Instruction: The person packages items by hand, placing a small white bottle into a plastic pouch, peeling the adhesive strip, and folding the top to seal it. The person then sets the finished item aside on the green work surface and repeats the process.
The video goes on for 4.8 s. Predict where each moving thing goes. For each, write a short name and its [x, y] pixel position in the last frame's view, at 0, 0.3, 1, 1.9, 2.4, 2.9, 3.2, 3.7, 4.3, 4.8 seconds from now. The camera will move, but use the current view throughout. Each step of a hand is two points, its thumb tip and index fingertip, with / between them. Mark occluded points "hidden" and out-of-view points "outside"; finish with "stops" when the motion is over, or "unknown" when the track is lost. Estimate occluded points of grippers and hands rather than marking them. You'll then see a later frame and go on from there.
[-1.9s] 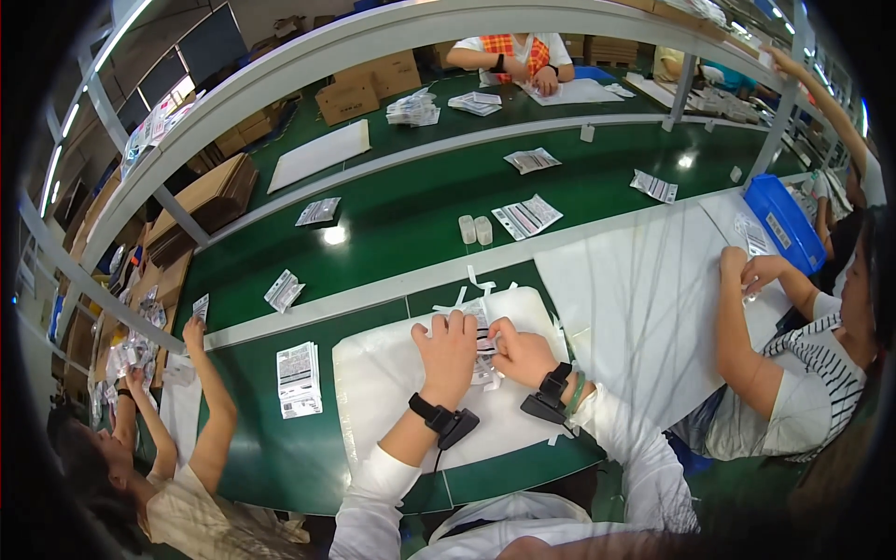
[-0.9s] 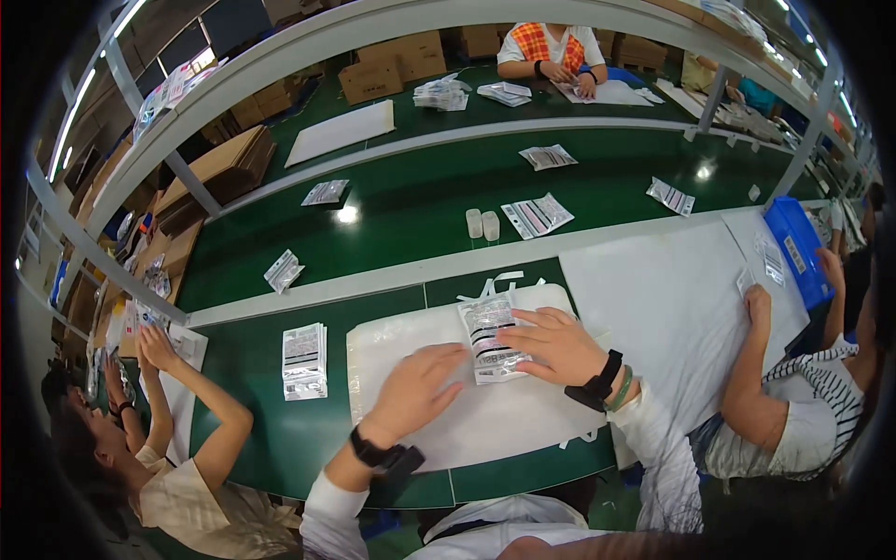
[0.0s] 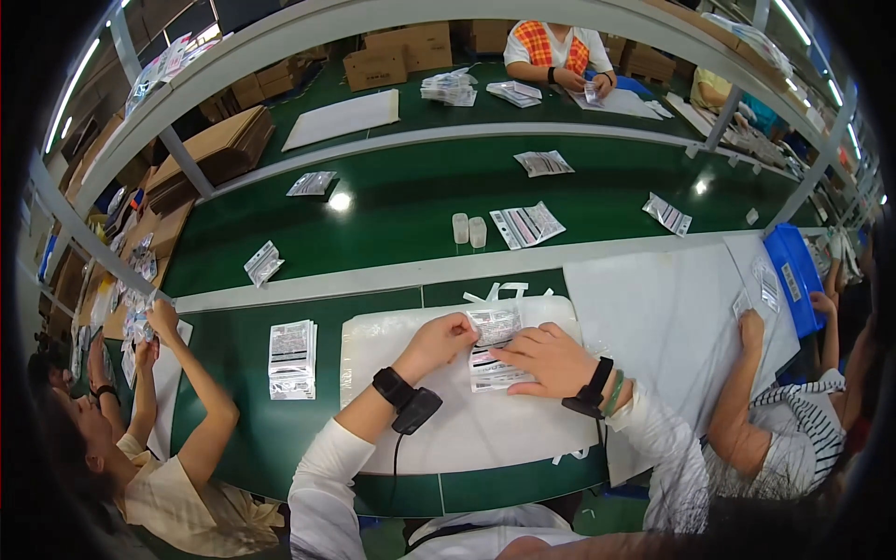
printed plastic pouch: [497, 349] [503, 343] [521, 343] [538, 336] [554, 340] [562, 338] [568, 335] [579, 335] [594, 204] [594, 204]
printed plastic pouch: hidden hidden hidden hidden hidden hidden hidden [346, 366] [444, 314] [552, 355]
left hand: [474, 333]/[472, 330] [463, 332]/[460, 329] [463, 379]/[494, 368] [497, 399]/[511, 376] [506, 396]/[519, 352] [520, 378]/[524, 347] [523, 366]/[526, 343] [452, 348]/[456, 328] [453, 347]/[448, 324] [545, 380]/[546, 354]
right hand: [515, 387]/[495, 355] [520, 387]/[501, 354] [551, 359]/[537, 343] [544, 377]/[548, 366] [593, 342]/[571, 329] [573, 363]/[562, 332] [574, 357]/[567, 333] [569, 324]/[558, 290] [584, 311]/[581, 278] [563, 340]/[545, 328]

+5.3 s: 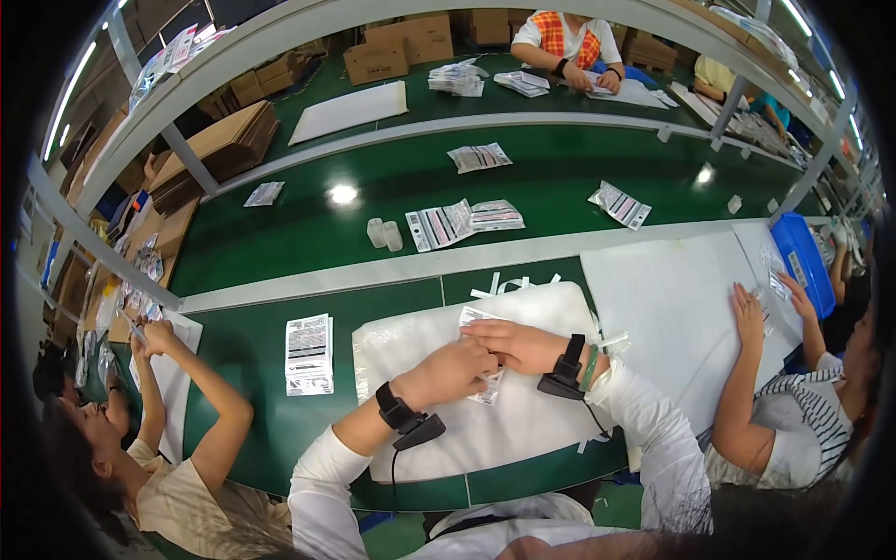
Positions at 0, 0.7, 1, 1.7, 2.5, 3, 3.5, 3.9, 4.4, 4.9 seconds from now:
printed plastic pouch: [483, 357] [502, 357] [508, 348] [509, 351] [525, 348] [537, 349] [545, 346] [553, 347] [565, 344] [573, 343]
small white bottle: [392, 237] [392, 237] [392, 237] [510, 281] [548, 351] hidden hidden hidden hidden hidden
left hand: [483, 389]/[491, 369] [485, 373]/[494, 363] [501, 367]/[504, 358] [505, 367]/[516, 356] [534, 368]/[542, 356] [525, 340]/[530, 328] [516, 370]/[523, 345] [509, 395]/[527, 364] [524, 412]/[540, 378] [537, 407]/[550, 376]
right hand: [493, 363]/[467, 342] [503, 390]/[472, 329] [416, 268]/[410, 235] [507, 277]/[497, 259] [537, 364]/[549, 337] [549, 365]/[547, 345] [567, 369]/[554, 346] [588, 373]/[570, 348] [556, 380]/[555, 370] [588, 362]/[587, 355]

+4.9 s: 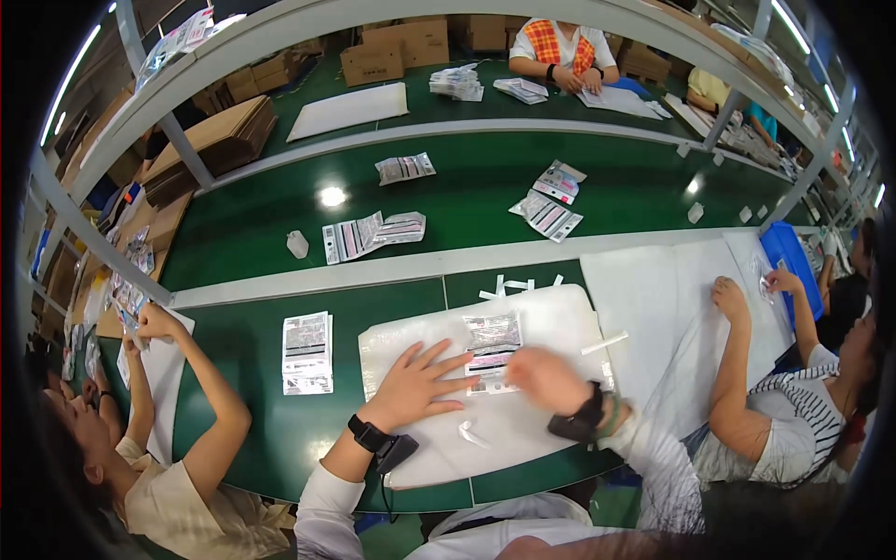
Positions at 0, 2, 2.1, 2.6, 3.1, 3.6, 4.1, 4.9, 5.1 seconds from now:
printed plastic pouch: [493, 351] [502, 205] [513, 183] stops
printed plastic pouch: hidden hidden hidden hidden [364, 346] [449, 311] [556, 345] [559, 346] [571, 343]
small white bottle: [297, 244] [297, 244] [297, 244] [362, 258] [459, 330] stops
white adhesive backing strip: [470, 433] [470, 433] [470, 433] [470, 433] [470, 433] [470, 433] [470, 433] [541, 422] [617, 461]
left hand: [461, 409]/[476, 381] [313, 287]/[299, 264] [309, 275]/[296, 253] [379, 279]/[382, 259] [383, 355]/[378, 323] [463, 369]/[462, 332] [556, 370]/[553, 347] [541, 412]/[562, 393] [538, 387]/[557, 364]
right hand: [514, 371]/[514, 364] [518, 282]/[502, 234] [514, 289]/[501, 238] [577, 377]/[571, 329] [567, 377]/[563, 329] [571, 367]/[569, 323] [571, 342]/[554, 321] [574, 385]/[552, 335] [580, 388]/[555, 327]

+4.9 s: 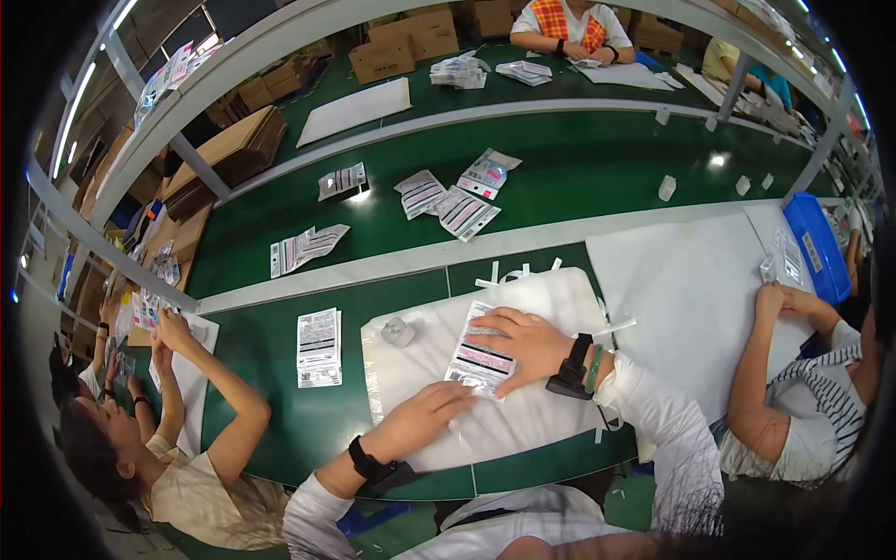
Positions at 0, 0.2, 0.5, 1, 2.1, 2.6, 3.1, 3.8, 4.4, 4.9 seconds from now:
printed plastic pouch: [483, 350] [494, 348] [509, 352] [519, 368] [532, 319] [547, 323] [548, 320] [554, 324] [553, 309] [559, 322]
small white bottle: [398, 332] [398, 332] [398, 332] [428, 332] [547, 339] hidden hidden hidden hidden hidden
white adhesive backing strip: [455, 423] [524, 474] stops
left hand: [455, 413]/[474, 397] [454, 389]/[472, 368] [490, 359]/[503, 343] [507, 355]/[519, 336] [534, 345]/[543, 325] [531, 314]/[533, 307] [522, 319]/[522, 307] [515, 386]/[526, 348] [505, 387]/[514, 351] [514, 383]/[522, 341]
right hand: [500, 390]/[473, 338] [507, 393]/[476, 331] [512, 376]/[486, 314] [446, 334]/[423, 342] [546, 348]/[553, 320] [553, 341]/[552, 321] [553, 341]/[542, 321] [580, 346]/[566, 327] [523, 363]/[524, 353] [653, 283]/[647, 273]

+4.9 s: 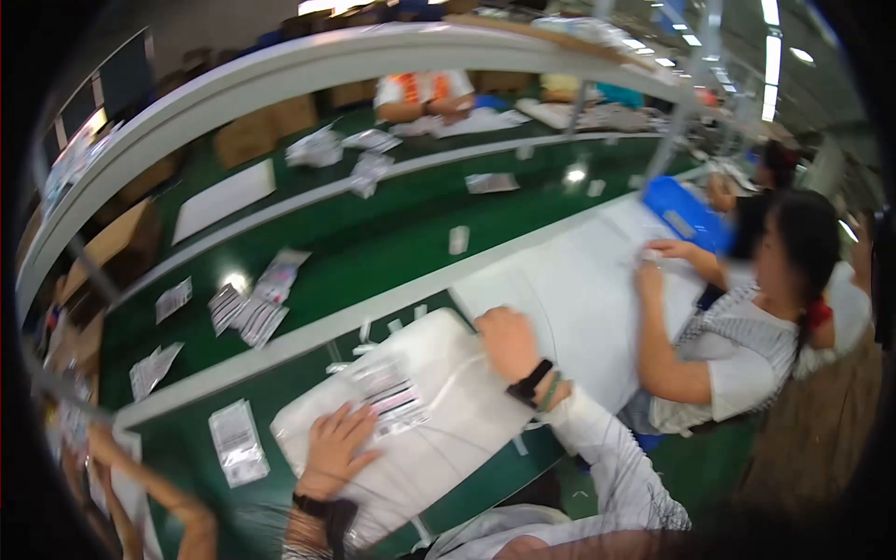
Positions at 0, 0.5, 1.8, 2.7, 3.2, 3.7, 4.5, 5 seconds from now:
printed plastic pouch: [389, 396] [392, 393] [366, 318] [354, 282] stops
printed plastic pouch: hidden [240, 437] [250, 426] [413, 400] [409, 398] [412, 399] [412, 397] [411, 381]
small white bottle: [458, 239] [458, 239] [458, 239] [458, 239] [458, 239] [458, 239] [458, 239] [396, 262]
left hand: [379, 456]/[374, 417] [383, 438]/[377, 407] [248, 433]/[237, 417] [408, 417]/[404, 402] [413, 430]/[411, 422] [394, 414]/[394, 407] [406, 410]/[423, 389] [412, 399]/[426, 374]
right hand: [490, 332]/[482, 325] [444, 393]/[413, 385] [367, 298]/[349, 267] [407, 364]/[388, 340] [409, 413]/[382, 392] [432, 440]/[378, 376] [392, 312]/[377, 294] [417, 278]/[406, 261]

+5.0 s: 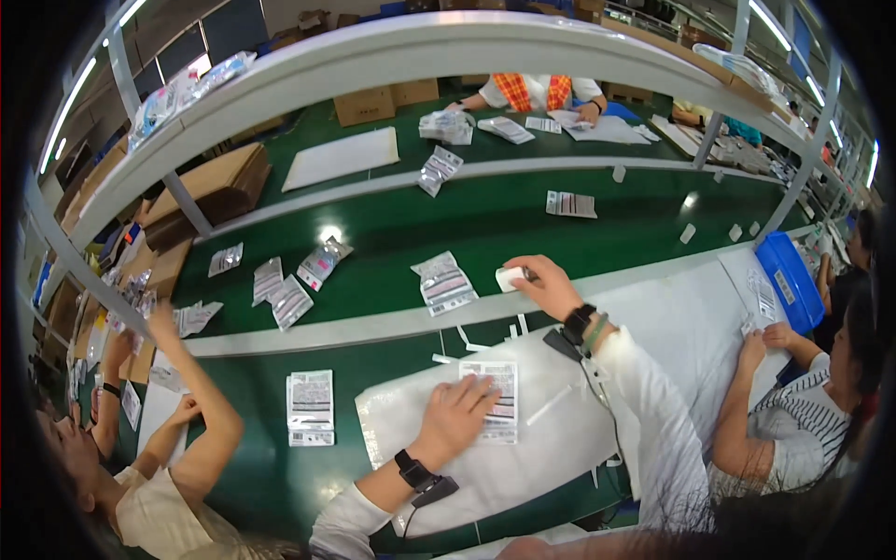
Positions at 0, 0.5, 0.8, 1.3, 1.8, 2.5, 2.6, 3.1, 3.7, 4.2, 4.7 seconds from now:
printed plastic pouch: [489, 402] [503, 402] [512, 397] [525, 388] [537, 386] [555, 383] [553, 385] [573, 391] [564, 385] [584, 348] [584, 348]
small white bottle: [511, 279] [524, 429] [537, 421] [564, 419] [591, 401] hidden hidden hidden hidden hidden hidden
white foam mat: [487, 431] [487, 431] [487, 431] [487, 431] [487, 431] [487, 431] [487, 431] [487, 431] [487, 431] [549, 406] [563, 417]
left hand: [478, 416]/[502, 394] [491, 419]/[504, 405] [497, 415]/[514, 399] [511, 408]/[515, 392] [522, 410]/[533, 389] [517, 401]/[526, 386] [505, 401]/[516, 382] [510, 380]/[512, 373] [509, 406]/[510, 383] [519, 365]/[516, 335] [552, 384]/[547, 374]
right hand: [516, 292]/[508, 272] [519, 443]/[521, 419] [508, 437]/[521, 406] [513, 437]/[528, 402] [533, 408]/[547, 385] [539, 394]/[536, 375] [533, 392]/[531, 372] [532, 405]/[525, 379] [579, 373]/[575, 346] [560, 360]/[553, 331] [574, 369]/[574, 359]

